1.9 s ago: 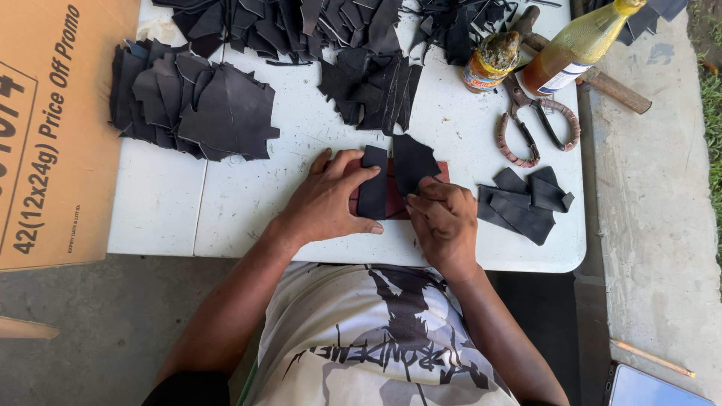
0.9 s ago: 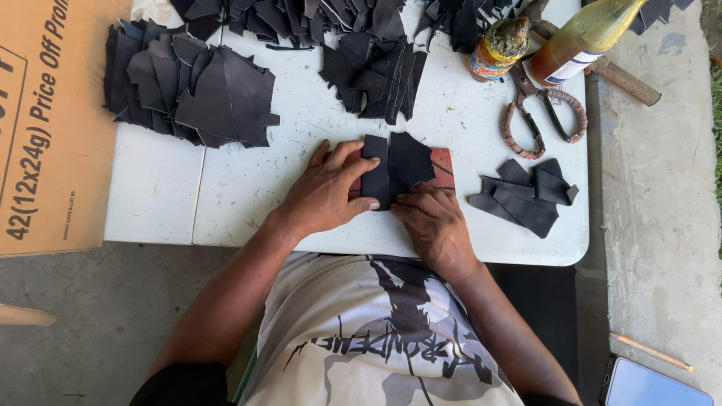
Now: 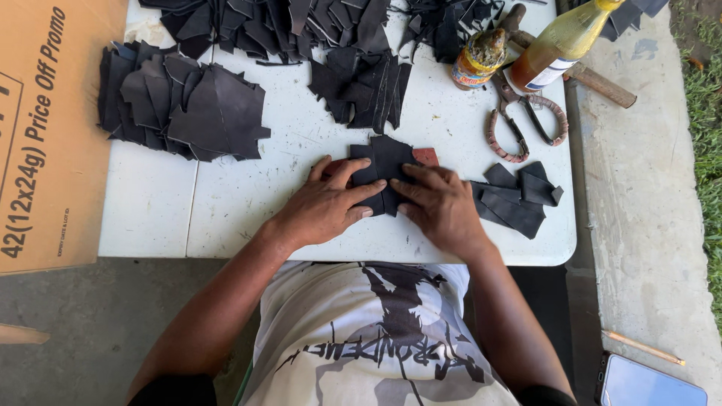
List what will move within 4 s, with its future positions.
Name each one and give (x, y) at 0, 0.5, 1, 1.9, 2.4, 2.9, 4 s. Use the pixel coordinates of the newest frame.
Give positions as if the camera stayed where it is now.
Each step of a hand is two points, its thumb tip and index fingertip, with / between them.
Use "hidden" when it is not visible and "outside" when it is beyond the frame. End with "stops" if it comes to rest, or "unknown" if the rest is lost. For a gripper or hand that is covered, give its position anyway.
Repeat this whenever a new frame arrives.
black rectangular leather strip: (365, 180) (366, 181) (368, 179) (368, 182) (382, 176) (402, 171) (402, 161)
wide irregular black leather piece: (394, 169) (395, 169) (392, 169) (398, 175) (418, 169) (443, 168) (441, 158)
left hand: (368, 215)/(382, 188) (367, 216)/(380, 186) (363, 212)/(360, 134) (365, 193)/(348, 157) (389, 200)/(397, 182) (407, 200)/(412, 180) (402, 209)/(397, 185)
right hand: (402, 213)/(394, 184) (404, 211)/(393, 189) (431, 206)/(403, 147) (406, 193)/(425, 151) (431, 166)/(441, 146) (421, 208)/(420, 185) (417, 213)/(417, 208)

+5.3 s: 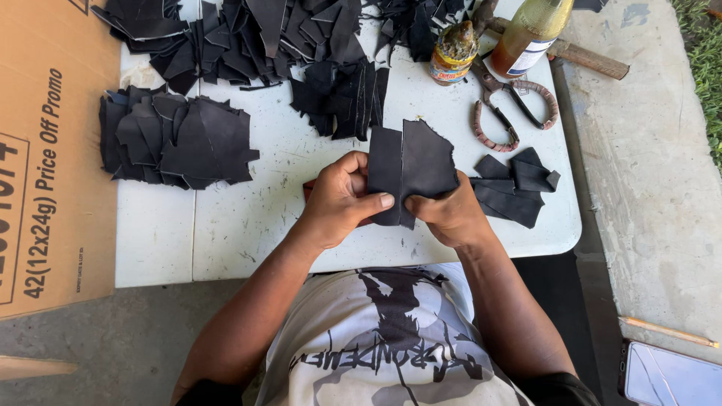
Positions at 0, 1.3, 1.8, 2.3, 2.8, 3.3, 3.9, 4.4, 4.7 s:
black rectangular leather strip: (385, 176) (374, 197) (373, 213) (373, 204) (376, 206) (382, 214) (378, 214) (382, 231) (378, 226)
wide irregular black leather piece: (428, 166) (416, 187) (408, 212) (412, 197) (411, 200) (418, 208) (415, 209) (407, 225) (416, 220)
left hand: (389, 198)/(387, 171) (382, 208)/(380, 181) (381, 187)/(380, 175) (381, 185)/(384, 175) (388, 183)/(389, 171) (387, 181)/(400, 181) (389, 184)/(396, 179) (402, 192)/(404, 185) (394, 188)/(402, 185)
right hand: (409, 202)/(407, 183) (400, 221)/(401, 199) (402, 199)/(413, 191) (400, 189)/(399, 172) (398, 185)/(406, 178) (411, 186)/(412, 176) (408, 187)/(409, 178) (411, 190)/(418, 188) (413, 188)/(415, 184)

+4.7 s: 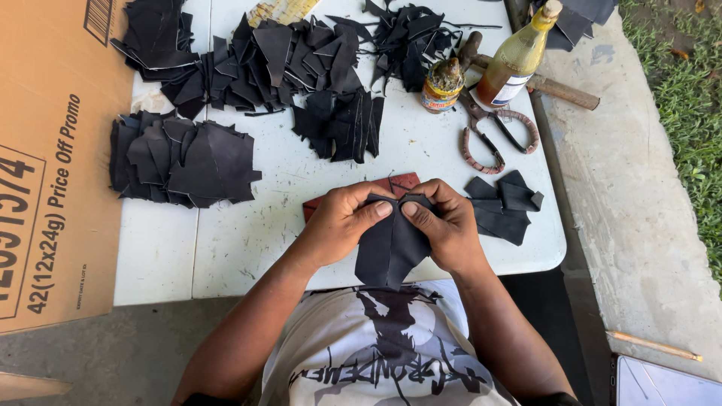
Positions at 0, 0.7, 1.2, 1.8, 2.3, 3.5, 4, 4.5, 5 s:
black rectangular leather strip: (376, 241) (380, 241) (377, 225) (373, 216) (348, 205) (205, 181) stops
wide irregular black leather piece: (411, 237) (406, 238) (412, 217) (409, 207) (382, 193) (238, 171) stops
pointed black leather strip: hidden hidden hidden hidden hidden (280, 120) (299, 153) (354, 148) (350, 184)
small tapered black leather piece: hidden hidden hidden hidden hidden hidden (346, 126) (373, 133) (403, 181)
left hand: (391, 205)/(398, 203) (394, 209)/(398, 202) (387, 201)/(388, 177) (375, 211)/(372, 177) (349, 203)/(330, 156) (264, 107)/(268, 103) (297, 144)/(282, 117) (352, 134)/(346, 121) (345, 177)/(330, 145)
right hand: (408, 206)/(409, 203) (400, 206)/(409, 204) (397, 212)/(394, 194) (395, 209)/(391, 194) (409, 205)/(413, 181) (350, 174)/(352, 124) (341, 146)/(355, 104) (380, 131)/(379, 103) (415, 187)/(414, 177)

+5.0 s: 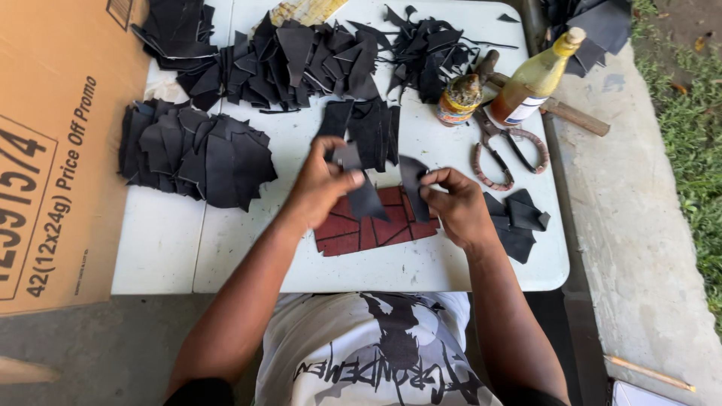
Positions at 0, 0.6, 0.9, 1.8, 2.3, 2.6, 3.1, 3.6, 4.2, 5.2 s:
pointed black leather strip: (361, 186) (362, 223) stops
small tapered black leather piece: (414, 187) (400, 216) (398, 221) (395, 225) (397, 219) (395, 219) (389, 218) stops
left hand: (357, 178)/(344, 146) (361, 214)/(351, 179) (363, 222)/(362, 195) (375, 244)/(359, 201) (372, 254)/(357, 205) (371, 251)/(363, 211) (377, 251)/(371, 226) (377, 251)/(371, 225) (377, 250)/(375, 220) (379, 251)/(379, 220)
right hand: (425, 194)/(425, 184) (408, 222)/(409, 198) (404, 227)/(403, 198) (405, 231)/(396, 203) (404, 226)/(398, 198) (401, 226)/(394, 197) (395, 226)/(390, 201) (395, 225)/(390, 203) (393, 225)/(388, 202) (391, 202)/(395, 194)

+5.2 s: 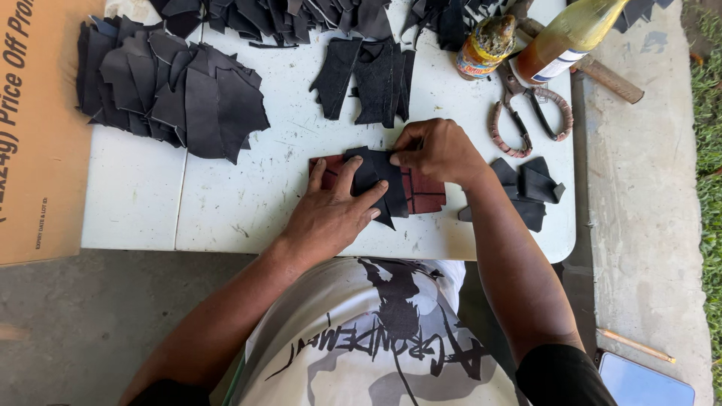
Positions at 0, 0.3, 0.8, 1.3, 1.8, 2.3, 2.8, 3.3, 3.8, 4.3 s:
left hand: (380, 217)/(383, 183) (379, 215)/(383, 182) (375, 217)/(380, 184) (370, 218)/(387, 191) (392, 223)/(372, 182) (351, 174)/(373, 170) (368, 202)/(377, 171) (386, 212)/(375, 168) (385, 210)/(376, 177) (381, 214)/(388, 158)
right hand: (396, 163)/(401, 153) (403, 157)/(401, 150) (395, 153)/(395, 145) (392, 160)/(396, 150) (383, 187)/(384, 161) (391, 176)/(396, 150) (391, 173)/(393, 150) (395, 157)/(392, 148) (396, 156)/(394, 146) (408, 144)/(403, 138)

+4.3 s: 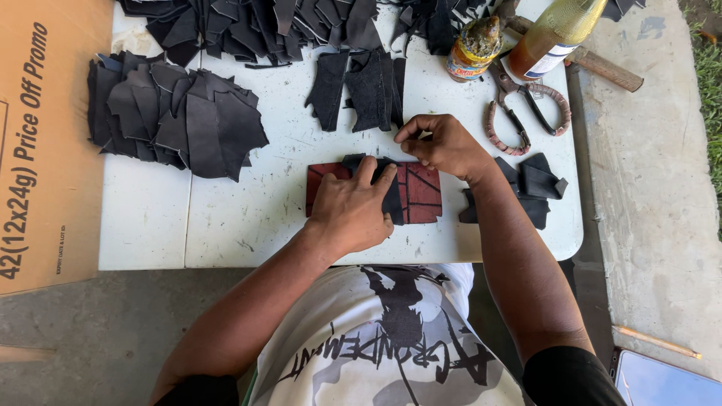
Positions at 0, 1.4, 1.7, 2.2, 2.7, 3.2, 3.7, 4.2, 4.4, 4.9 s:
pointed black leather strip: (363, 189) (402, 181) (403, 185) (401, 199) (400, 188) (401, 191) (400, 192) (401, 179) (399, 163) (406, 155)
small tapered black leather piece: (390, 193) (434, 182) (440, 184) (434, 194) (429, 185) (434, 191) (431, 189) (429, 178) (427, 164) (439, 154)
left hand: (382, 219)/(386, 165) (405, 175)/(411, 163) (410, 181)/(413, 160) (409, 188)/(409, 168) (411, 188)/(412, 165) (410, 196)/(418, 163) (409, 190)/(400, 148) (412, 178)/(403, 156) (409, 170)/(409, 138) (410, 195)/(415, 168)
right hand: (405, 150)/(400, 144) (432, 182)/(433, 163) (432, 189)/(434, 165) (426, 194)/(432, 180) (430, 191)/(425, 188) (435, 205)/(424, 195) (425, 201)/(421, 185) (415, 185)/(422, 178) (423, 197)/(421, 185) (437, 197)/(430, 183)

